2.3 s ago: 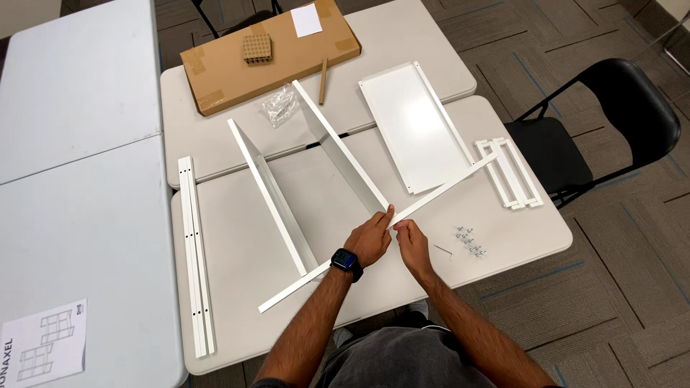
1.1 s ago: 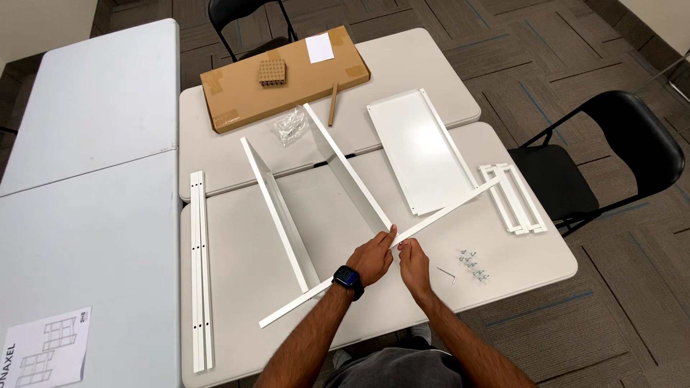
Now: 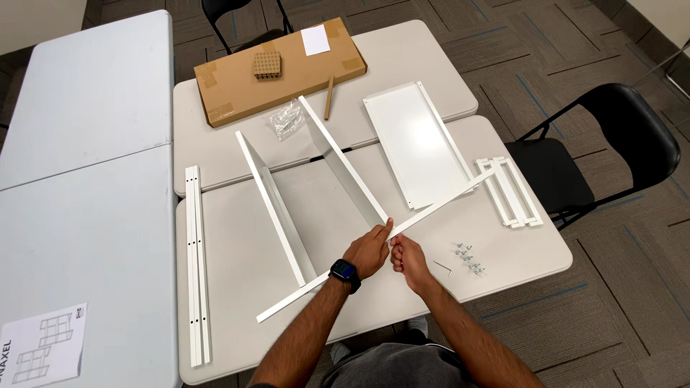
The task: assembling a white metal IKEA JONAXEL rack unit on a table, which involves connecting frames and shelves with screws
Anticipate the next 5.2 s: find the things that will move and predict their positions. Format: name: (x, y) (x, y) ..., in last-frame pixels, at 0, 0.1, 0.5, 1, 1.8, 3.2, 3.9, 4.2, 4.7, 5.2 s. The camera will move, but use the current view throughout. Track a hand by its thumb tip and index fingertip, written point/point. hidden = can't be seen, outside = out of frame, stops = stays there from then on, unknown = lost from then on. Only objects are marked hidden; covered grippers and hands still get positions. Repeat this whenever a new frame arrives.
white metal shelf: (277, 210) (277, 210) (277, 210) (277, 210) (277, 210) (277, 210) (277, 210) (277, 210) (274, 214) (272, 225)
left hand: (383, 246)/(392, 221) (384, 246)/(391, 221) (384, 245)/(391, 221) (384, 245)/(393, 221) (384, 244)/(393, 220) (384, 243)/(393, 220) (385, 244)/(394, 220) (384, 244)/(393, 220) (354, 249)/(352, 219) (280, 291)/(282, 307)
right hand: (401, 237)/(394, 244) (403, 237)/(393, 247) (398, 237)/(396, 245) (398, 237)/(395, 244) (403, 235)/(396, 243) (396, 235)/(393, 243) (400, 233)/(394, 241) (412, 222)/(402, 232) (407, 221)/(404, 228) (404, 222)/(401, 230)

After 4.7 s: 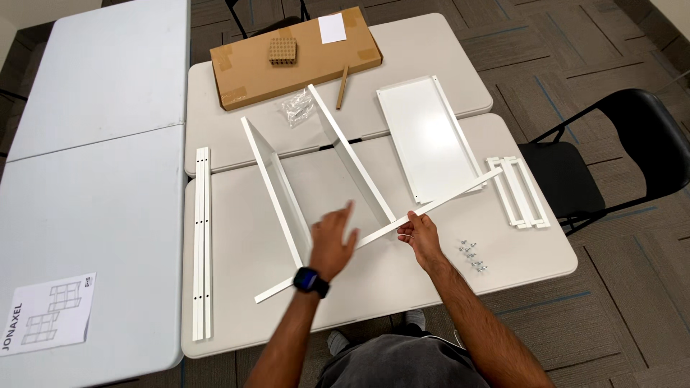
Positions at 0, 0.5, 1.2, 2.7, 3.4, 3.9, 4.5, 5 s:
long white metal post: (383, 232) (386, 231) (372, 233) (329, 243) (324, 244) (331, 236) stops
white metal shelf: (280, 196) (278, 207) (272, 206) (233, 214) (226, 215) (226, 216) stops
white metal shelf: (350, 158) (346, 159) (338, 161) (304, 172) stops
left hand: (356, 235)/(357, 205) (282, 271)/(283, 288) (277, 273)/(271, 304) (240, 282)/(236, 304) (301, 264)/(290, 247) (332, 253)/(325, 239) (328, 265)/(320, 248) (344, 243)/(335, 228)
right hand: (411, 212)/(408, 219) (409, 213)/(405, 221) (396, 217)/(391, 224) (356, 226)/(347, 231) (409, 227)/(387, 240) (419, 200)/(421, 202) (411, 196)/(419, 187) (434, 175)/(437, 169)

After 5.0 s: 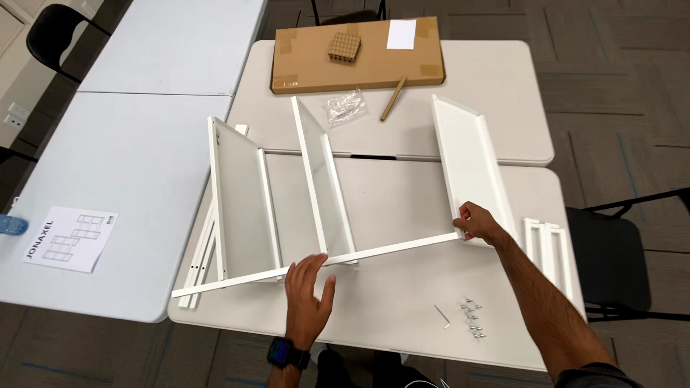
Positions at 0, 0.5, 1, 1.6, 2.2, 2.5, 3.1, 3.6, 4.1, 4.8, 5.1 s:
white metal shelf: (471, 169) (446, 171) (435, 166) (416, 158) (402, 157) (404, 157) stops
left hand: (330, 277)/(327, 258) (412, 259)/(409, 239) (402, 251)/(403, 237) (403, 249)/(404, 242) (410, 248)/(406, 240) (419, 249)/(418, 229) (426, 248)/(426, 219) (427, 248)/(430, 227) stops
right hand: (457, 223)/(462, 218) (448, 218)/(450, 211) (440, 214)/(439, 206) (424, 215)/(426, 208) (419, 218)/(417, 212) (422, 220)/(419, 212) (422, 220)/(420, 213) (422, 222)/(421, 217) (464, 228)/(454, 236) (465, 303)/(470, 299) (463, 290)/(465, 290)

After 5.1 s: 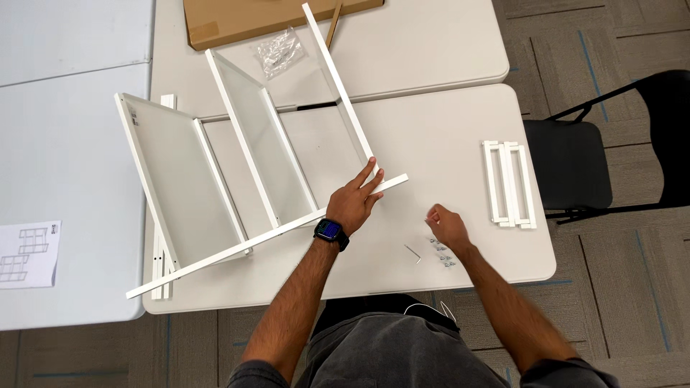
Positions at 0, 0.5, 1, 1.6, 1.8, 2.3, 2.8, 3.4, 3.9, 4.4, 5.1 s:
white metal shelf: (340, 95) (342, 95) (341, 99) (333, 103) stops
small silver screw: (434, 219) (416, 217) (390, 199) (385, 196) (382, 196) hidden hidden hidden hidden hidden hidden
right hand: (430, 224)/(433, 223) (410, 217)/(406, 214) (387, 203)/(392, 200) (381, 201)/(388, 200) (379, 197)/(386, 197) (379, 193)/(387, 194) (388, 188)/(381, 198) (387, 192)/(385, 200) (389, 193)/(384, 199) stops

